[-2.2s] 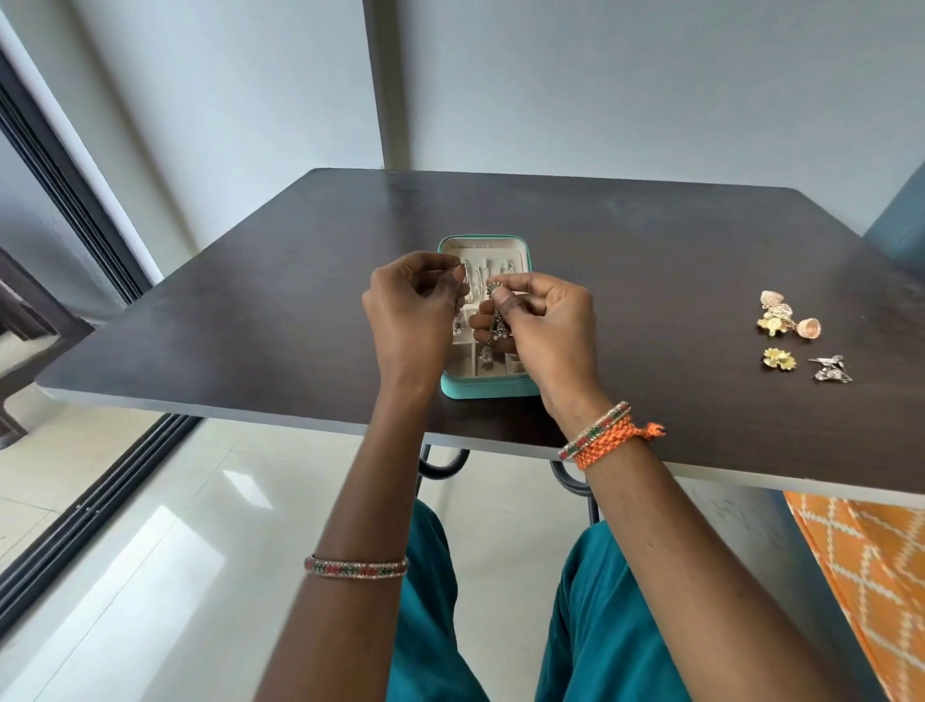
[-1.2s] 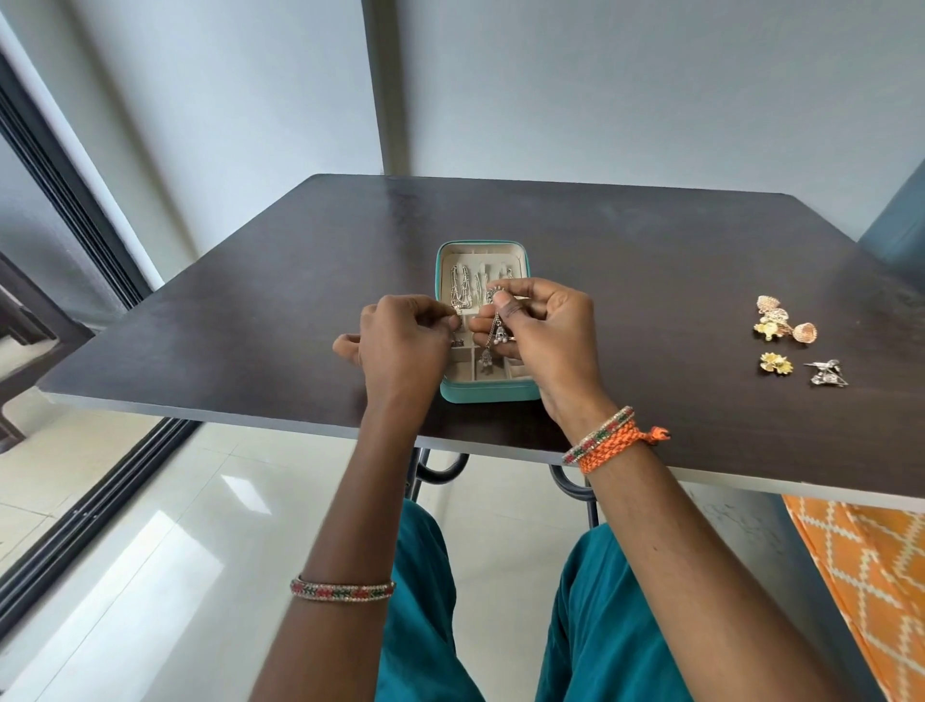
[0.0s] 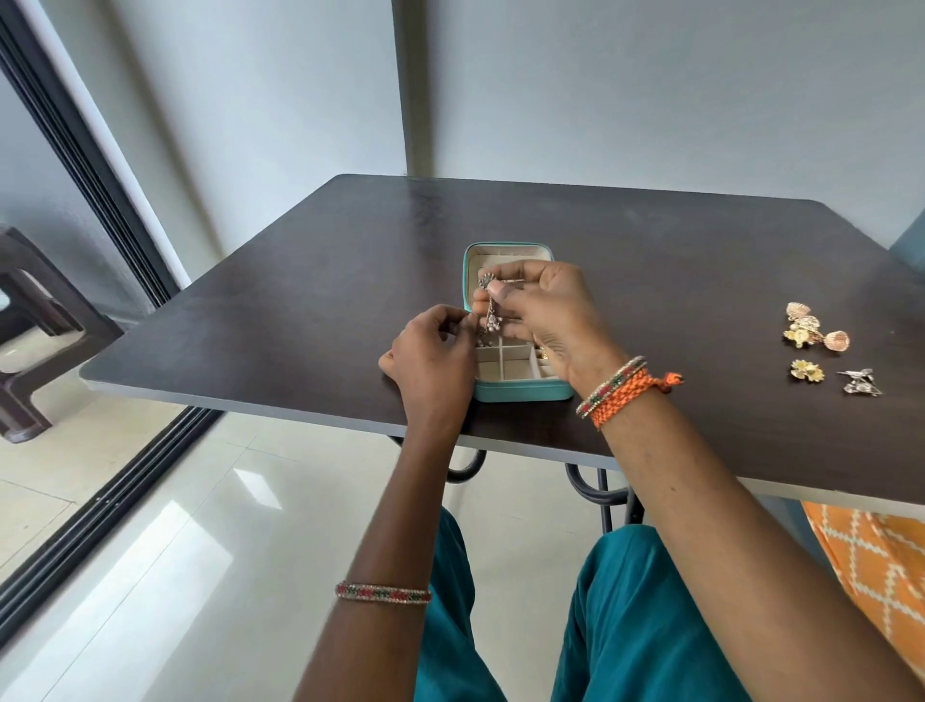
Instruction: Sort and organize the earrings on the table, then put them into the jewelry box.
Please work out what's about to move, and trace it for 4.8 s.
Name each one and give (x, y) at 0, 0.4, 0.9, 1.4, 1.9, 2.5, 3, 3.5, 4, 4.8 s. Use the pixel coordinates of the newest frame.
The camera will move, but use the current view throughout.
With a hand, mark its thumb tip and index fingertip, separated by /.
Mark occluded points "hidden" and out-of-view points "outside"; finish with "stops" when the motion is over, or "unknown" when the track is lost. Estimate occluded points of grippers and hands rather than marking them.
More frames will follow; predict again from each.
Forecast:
silver dangling earring: (488, 304) (485, 325) (485, 332) (487, 332) (492, 334) hidden hidden hidden hidden hidden
gold earring with green beads: (807, 372) (807, 372) (807, 372) (807, 372) (807, 372) (807, 372) (807, 372) (807, 371) (792, 323) (765, 332)
left hand: (468, 308)/(472, 317) (469, 307)/(474, 316) (469, 308)/(472, 315) (468, 308)/(473, 314) (478, 307)/(483, 307) (771, 283)/(766, 297) (744, 299)/(743, 312) (763, 322)/(758, 331) (786, 303)/(792, 309) (767, 320)/(767, 323)
right hand: (490, 290)/(481, 282) (482, 311)/(476, 303) (485, 317)/(489, 315) (490, 314)/(493, 310) (557, 286)/(564, 278) (849, 352)/(840, 351) (877, 337)/(864, 334) (803, 368)/(796, 355) (791, 305)/(784, 317) (777, 310)/(763, 299)

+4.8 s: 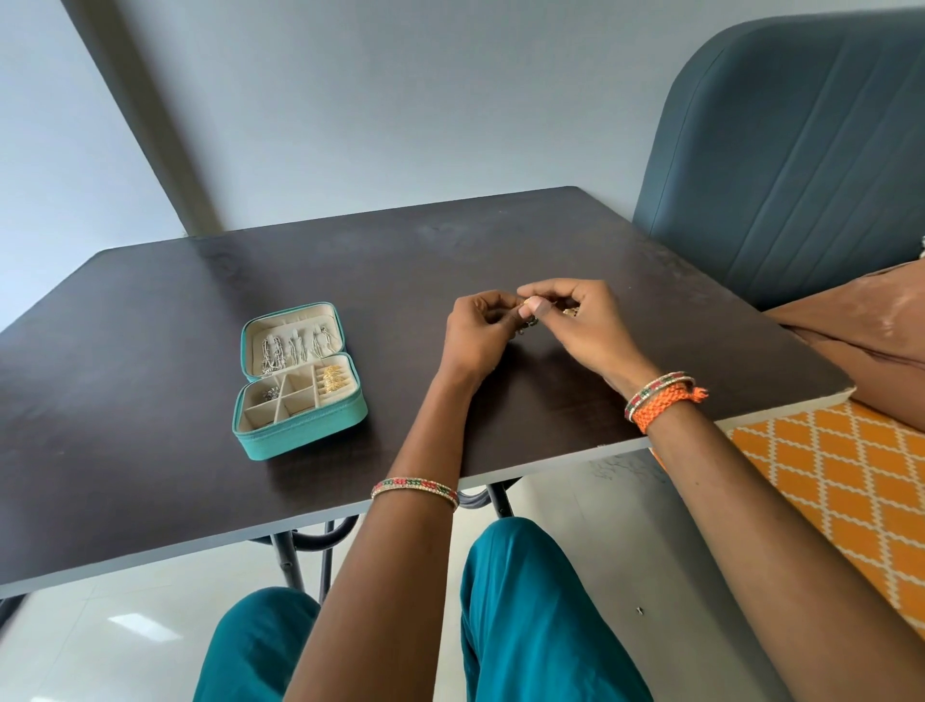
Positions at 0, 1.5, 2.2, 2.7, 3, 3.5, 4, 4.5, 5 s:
teal jewelry box: (299, 381) (301, 390) (293, 380) (298, 379) (298, 381) (273, 396) (273, 396) (274, 377) (276, 371)
silver dangling earring: hidden hidden hidden hidden hidden hidden (430, 373) (434, 356) (423, 347)
silver dangling earring: hidden hidden (232, 383) (284, 352) (330, 353) (352, 354) (436, 400) (455, 371) (431, 343)
gold earring with green beads: (526, 320) (538, 338) stops
left hand: (530, 308)/(530, 310) (241, 393)/(248, 388) (247, 379)/(252, 377) (247, 374)/(240, 354) (251, 384)/(243, 362) (263, 307)/(258, 328) (427, 334)/(426, 353) (420, 315)/(412, 309) (404, 316)/(391, 308)
right hand: (530, 299)/(515, 292) (267, 387)/(262, 366) (274, 341)/(290, 340) (311, 329)/(331, 314) (342, 321)/(348, 304) (382, 308)/(365, 300) (452, 340)/(447, 338) (457, 336)/(455, 339) (431, 325)/(430, 327)

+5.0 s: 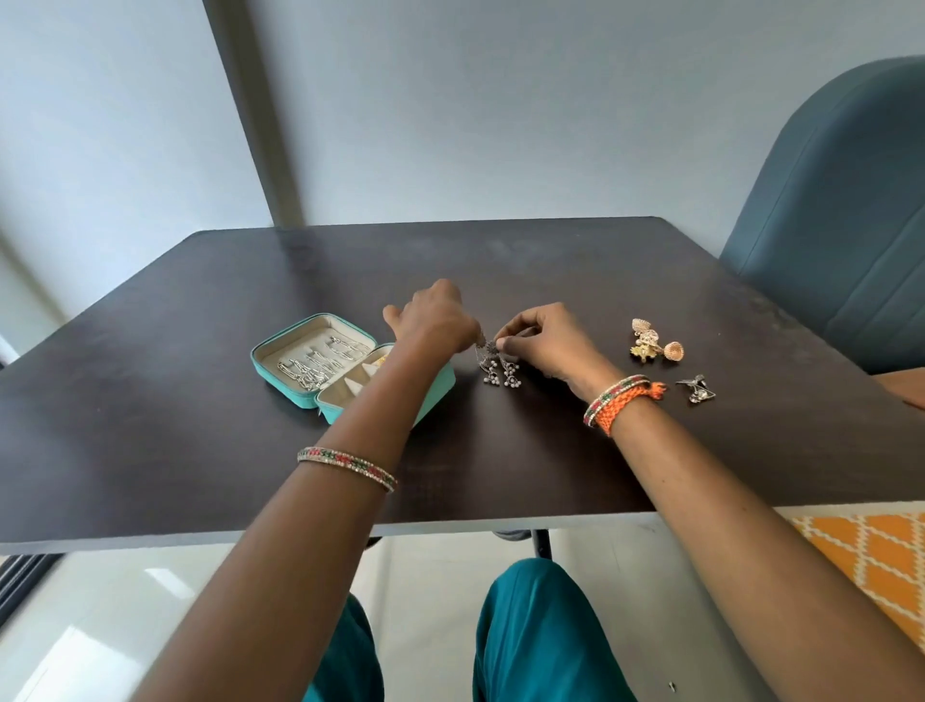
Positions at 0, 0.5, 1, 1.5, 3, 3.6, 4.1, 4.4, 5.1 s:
gold earring with green beads: (614, 376) (614, 376) (614, 376) (611, 376) (589, 365) (590, 362) (584, 369) (579, 357) (571, 356)
gold earring with green beads: (645, 352) (645, 352) hidden hidden (639, 354) (616, 369) (610, 371) (596, 363) (592, 358)
left hand: (472, 332)/(460, 322) (466, 330)/(472, 329) (451, 362)/(460, 369) (589, 363)/(605, 358) (588, 350)/(589, 365) (586, 352)/(593, 365) (578, 354)/(580, 369) (570, 342)/(569, 352) (579, 324)/(568, 334)
right hand: (499, 345)/(498, 348) (509, 331)/(501, 329) (598, 335)/(583, 333) (627, 378)/(616, 372) (645, 346)/(642, 343) (614, 363)/(611, 348) (609, 366)/(601, 352) (588, 356)/(591, 350) (735, 314)/(724, 305)

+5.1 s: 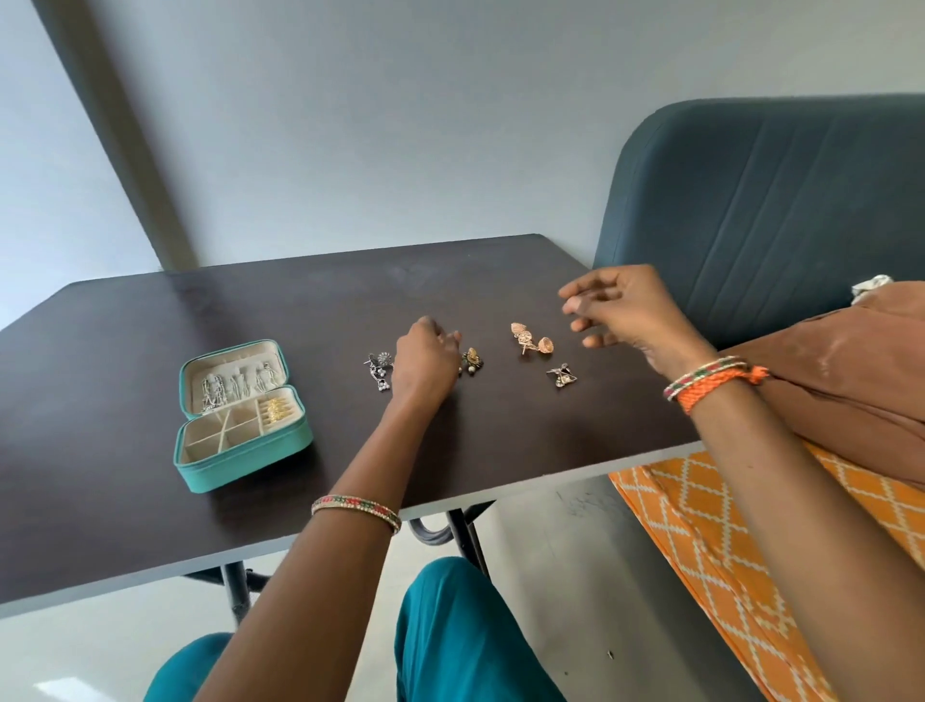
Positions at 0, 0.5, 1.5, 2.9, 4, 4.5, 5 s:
small triangular earring: (559, 373) (559, 373) hidden (549, 373) (544, 379) (506, 396) (377, 444)
small triangular earring: (567, 379) (567, 379) (567, 379) (575, 385) (567, 393) (522, 395) (397, 429)
left hand: (461, 332)/(453, 342) (522, 354)/(528, 362) (540, 340)/(558, 380) (550, 363)/(550, 367) (543, 361)/(545, 372) (507, 392)/(514, 398) (382, 437)/(380, 438)
right hand: (576, 309)/(567, 303) (562, 352)/(563, 360) (564, 351)/(557, 347) (586, 377)/(579, 376) (562, 384)/(573, 388) (509, 398)/(512, 382) (385, 437)/(382, 422)

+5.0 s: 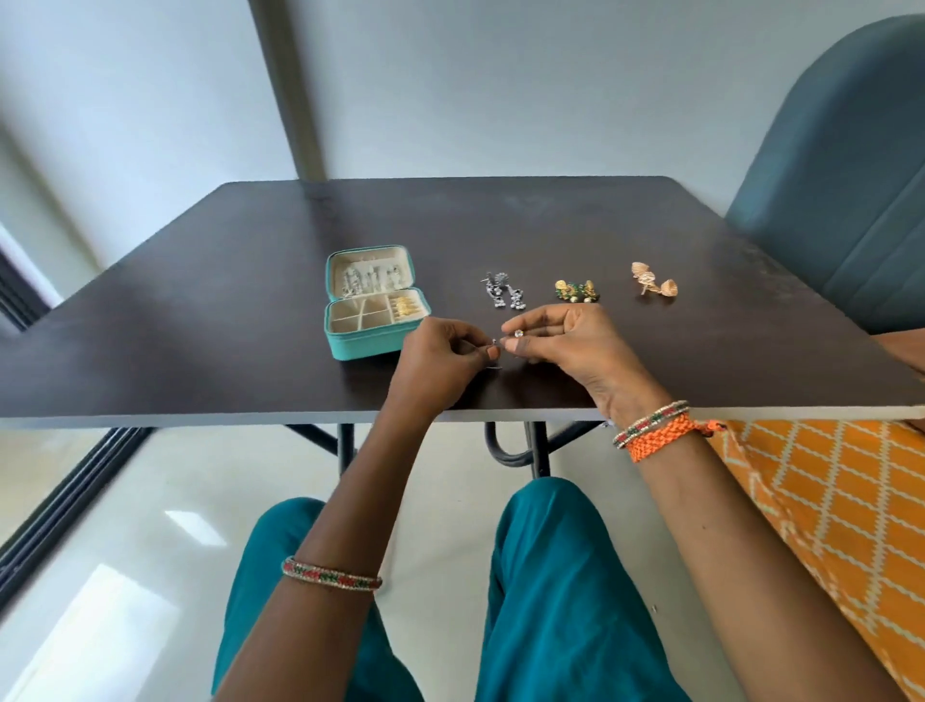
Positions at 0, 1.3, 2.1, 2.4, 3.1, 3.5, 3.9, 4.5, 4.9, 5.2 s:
rose-gold bell earring: (642, 272) (642, 272) (642, 272) (642, 273) (648, 268) (653, 274) (619, 329) (620, 360) stops
rose-gold bell earring: (666, 288) (666, 288) (666, 288) (668, 290) (662, 285) (666, 279) (642, 324) (642, 348) (644, 350) (636, 363)
left hand: (500, 346)/(497, 347) (487, 329)/(486, 341) (631, 258)/(650, 247) (636, 272)/(655, 272) (653, 266)/(645, 262) (660, 264)/(647, 275) (628, 307)/(616, 323) (622, 335)/(603, 342) (617, 334)/(601, 341) (569, 277)/(570, 292)
right hand: (505, 345)/(504, 331) (525, 333)/(513, 319) (680, 267)/(677, 274) (644, 287)/(656, 291) (663, 270)/(672, 261) (661, 264)/(671, 274) (622, 308)/(646, 316) (626, 339)/(646, 326) (630, 324)/(631, 334) (628, 297)/(623, 303)

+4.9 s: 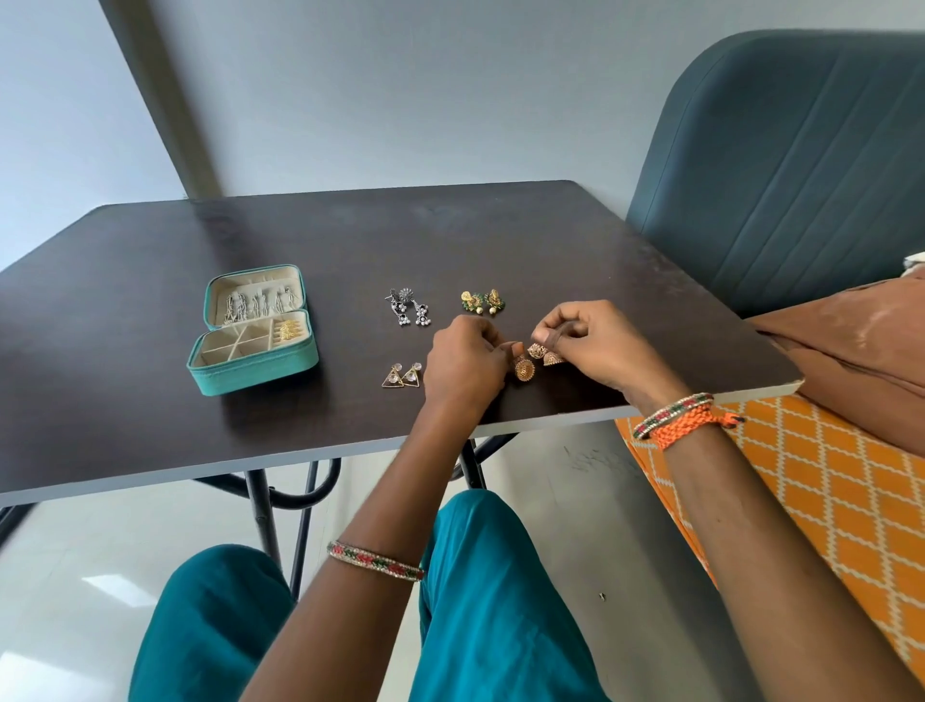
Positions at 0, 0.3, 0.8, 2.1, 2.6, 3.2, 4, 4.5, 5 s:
silver dangling earring: (397, 308) (400, 309) (405, 310) (342, 394) (321, 401) (307, 407) (193, 339) (227, 380) hidden
silver dangling earring: (418, 308) (420, 309) (423, 309) (364, 391) (352, 397) (330, 403) (249, 344) (254, 343) (246, 341)
left hand: (519, 341)/(506, 350) (464, 289)/(467, 304) (394, 281)/(383, 285) (328, 365)/(330, 352) (311, 372)/(309, 365) (289, 377)/(289, 370) (180, 316)/(180, 321) (214, 360)/(212, 366) (210, 360)/(199, 361)
right hand: (531, 330)/(533, 340) (526, 304)/(521, 310) (407, 292)/(408, 293) (370, 373)/(357, 344) (378, 399)/(335, 353) (344, 385)/(315, 360) (250, 323)/(226, 309) (250, 320)/(237, 309) (235, 319)/(228, 313)

